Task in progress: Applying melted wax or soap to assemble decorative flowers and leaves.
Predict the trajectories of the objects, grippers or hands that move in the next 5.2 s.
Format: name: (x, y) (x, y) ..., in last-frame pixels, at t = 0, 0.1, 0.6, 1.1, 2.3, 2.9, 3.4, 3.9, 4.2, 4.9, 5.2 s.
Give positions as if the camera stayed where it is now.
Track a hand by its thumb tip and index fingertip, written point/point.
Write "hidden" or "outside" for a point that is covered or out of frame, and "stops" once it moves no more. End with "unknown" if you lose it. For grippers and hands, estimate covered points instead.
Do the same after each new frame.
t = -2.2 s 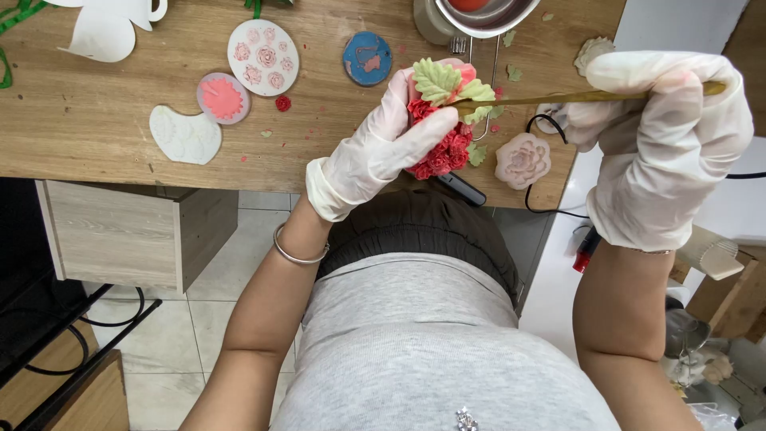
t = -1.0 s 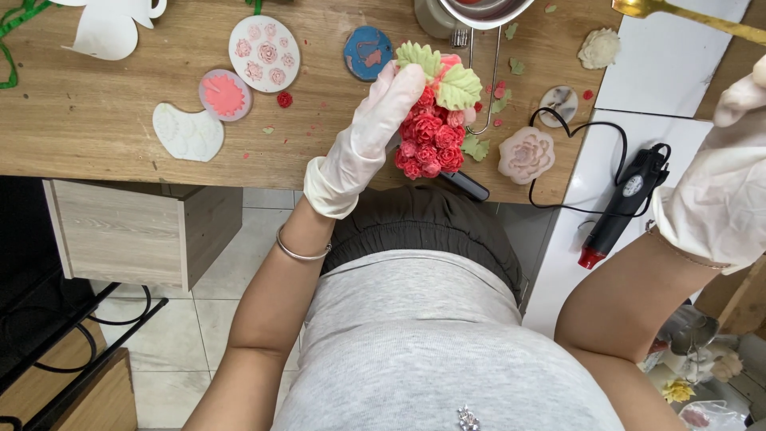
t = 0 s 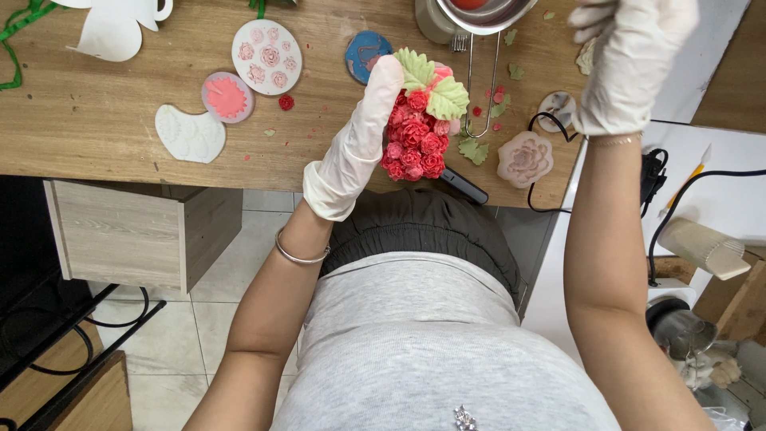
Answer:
red flower candle with green leaves: (420, 120) (418, 121) (404, 123) (415, 122) (426, 122) (424, 129) (405, 125) (404, 124) (402, 123) (397, 118) (406, 121)
long gold spoon: hidden hidden hidden (546, 74) (522, 122) (640, 54) (697, 20) (707, 17) (709, 16) hidden hidden
left hand: (383, 100)/(398, 62) (378, 106)/(394, 71) (414, 132)/(393, 66) (432, 131)/(423, 67) (434, 126)/(423, 66) (418, 111)/(429, 66) (374, 74)/(422, 68) (384, 80)/(420, 65) (384, 76)/(417, 72) (341, 60)/(397, 55) (339, 45)/(416, 65)
right hand: outside outside outside (648, 60)/(598, 78) (617, 160)/(586, 141) (753, 106)/(696, 84) outside/(721, 120) (732, 121)/(700, 126) (748, 134)/(704, 123) outside outside

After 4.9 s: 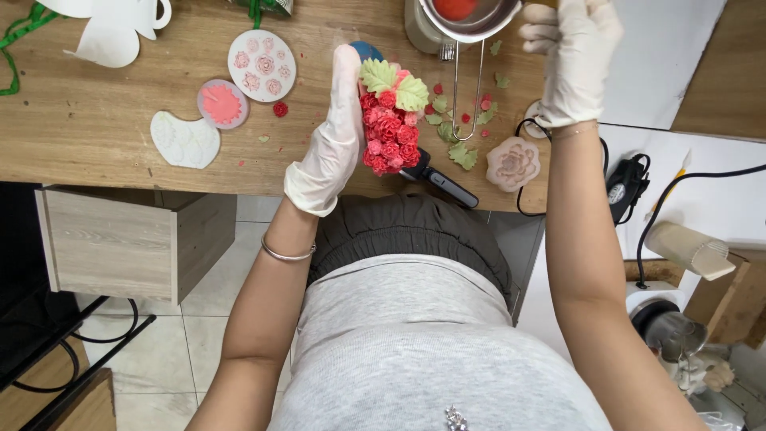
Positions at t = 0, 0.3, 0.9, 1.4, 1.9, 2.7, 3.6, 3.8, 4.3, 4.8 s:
red flower candle with green leaves: (391, 119) (400, 121) (412, 121) (404, 139) (411, 126) (394, 129) (396, 126) (394, 123) (381, 109) (381, 99)
small red wax rose: hidden hidden hidden (569, 83) (533, 87) (423, 98) (414, 96) (405, 91) (396, 75) (386, 59)
left hand: (335, 62)/(391, 57) (333, 46)/(409, 66) (358, 46)/(423, 82) (352, 76)/(413, 110) (365, 54)/(424, 95) (379, 68)/(414, 90) (393, 71)/(418, 90) (392, 67)/(417, 89) (380, 56)/(412, 77) (363, 44)/(407, 70)
right hand: outside outside (549, 77)/(549, 67) (562, 87)/(565, 75) (550, 86)/(560, 82) (426, 108)/(428, 92) (440, 79)/(452, 69) (515, 15)/(513, 22) outside outside

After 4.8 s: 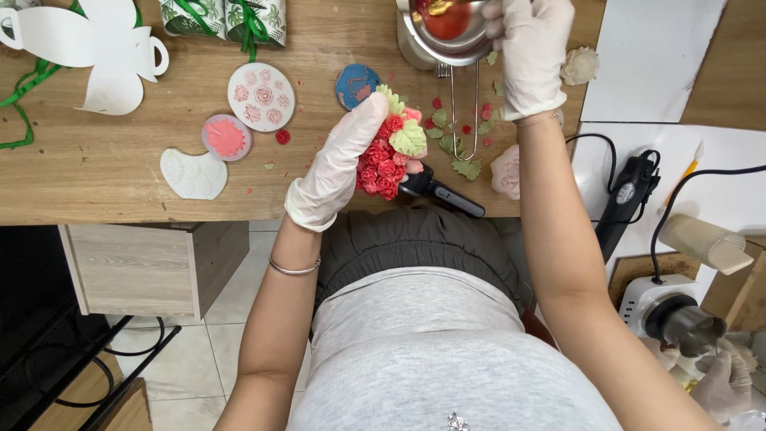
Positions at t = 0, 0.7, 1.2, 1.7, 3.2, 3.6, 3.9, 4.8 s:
red flower candle with green leaves: (389, 146) (380, 133) (379, 133) (381, 134) (379, 131) (373, 131) (375, 128) (362, 159)
long gold spoon: (481, 1) (526, 55) (498, 91) (474, 123) hidden hidden (454, 31) hidden
small red wax rose: (394, 123) hidden hidden hidden hidden hidden hidden (367, 135)
small pink wax rose: (486, 113) (486, 113) (486, 113) (486, 113) (486, 113) (486, 113) (486, 113) (467, 109)
left hand: (369, 102)/(411, 115) (369, 96)/(396, 98) (368, 96)/(394, 89) (368, 95)/(402, 97) (366, 93)/(392, 94) (356, 88)/(380, 94) (354, 86)/(377, 89) (293, 114)/(370, 117)
right hand: outside (609, 39)/(563, 50) (567, 71)/(534, 85) (504, 126)/(494, 124) (660, 28)/(629, 35) (532, 13)/(510, 32) (529, 19)/(506, 33) (472, 104)/(478, 100)

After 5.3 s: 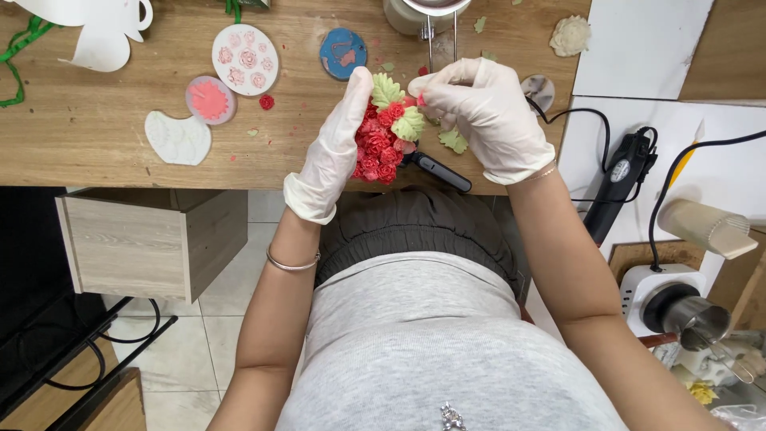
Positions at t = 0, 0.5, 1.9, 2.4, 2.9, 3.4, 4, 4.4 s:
red flower candle with green leaves: (383, 131) (393, 134) (393, 131) (398, 133) (388, 130) (377, 132) (368, 121) (371, 116)
long gold spoon: hidden hidden hidden hidden hidden hidden outside (510, 30)
small pink wax rose: (420, 99) (419, 103) hidden (421, 99) (409, 98) (392, 94) hidden hidden
left hand: (363, 116)/(368, 76) (369, 78)/(412, 87) (404, 93)/(412, 92) (390, 81)/(411, 83) (389, 100)/(404, 86) (366, 88)/(396, 95) (352, 77)/(387, 80) (351, 79)/(388, 70)
right hand: (427, 89)/(424, 89) (430, 102)/(432, 81) (423, 101)/(430, 82) (430, 94)/(434, 75) (529, 6)/(532, 8) outside outside outside/(582, 37)

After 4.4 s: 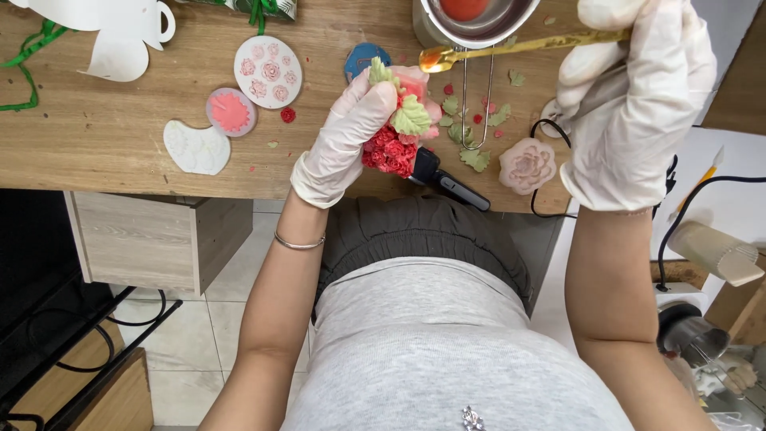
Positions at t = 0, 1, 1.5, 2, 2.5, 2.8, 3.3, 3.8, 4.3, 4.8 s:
long gold spoon: (539, 44) (499, 116) (645, 36) (657, 27) (571, 4) outside (509, 51) (501, 72) (500, 77) hidden
left hand: (381, 86)/(415, 77) (387, 90)/(423, 68) (381, 87)/(417, 68) (345, 64)/(415, 52) (347, 65)/(398, 48) (374, 89)/(397, 62) (420, 123)/(410, 83) (421, 123)/(413, 89) (419, 122)/(413, 88) (401, 97)/(408, 86)
right hand: (673, 18)/(610, 54) (549, 156)/(546, 142) (710, 96)/(664, 86) outside/(706, 65) outside outside (611, 24)/(568, 47) (575, 69)/(557, 73) (594, 81)/(579, 72) (720, 61)/(687, 65)

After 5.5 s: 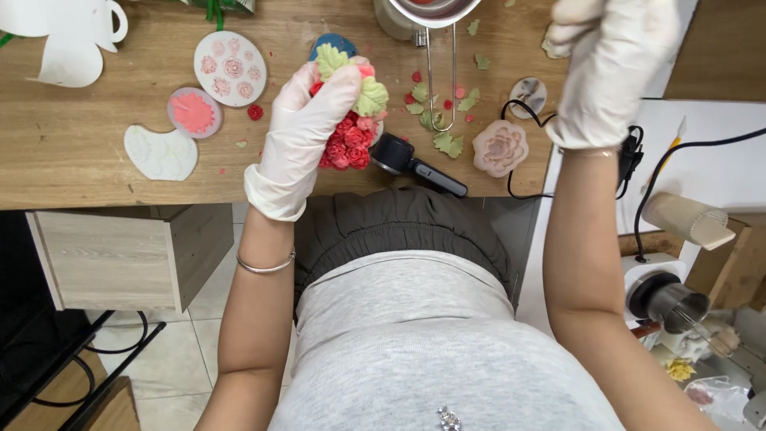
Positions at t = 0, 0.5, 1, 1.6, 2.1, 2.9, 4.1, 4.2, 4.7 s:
red flower candle with green leaves: (349, 113) (333, 120) (349, 127) (379, 132) (382, 135) (381, 133) (372, 142) stops
small red wax rose: hidden (332, 92) (358, 103) (393, 109) (398, 113) hidden hidden hidden hidden
small red wax rose: (416, 77) (416, 77) (421, 83) (431, 94) (410, 101) (406, 99) (396, 107) stops
left hand: (348, 76)/(359, 62) (287, 69)/(332, 67) (287, 66)/(355, 74) (345, 80)/(358, 61) (356, 109)/(364, 67) (364, 74)/(403, 78) (357, 90)/(382, 78) (362, 94)/(384, 82) (371, 83)/(395, 98)
right hand: outside/(588, 3) (541, 18)/(540, 4) (408, 81)/(419, 71) (447, 88)/(436, 76) (420, 97)/(422, 77) (417, 94)/(411, 85) (408, 99)/(405, 96) stops

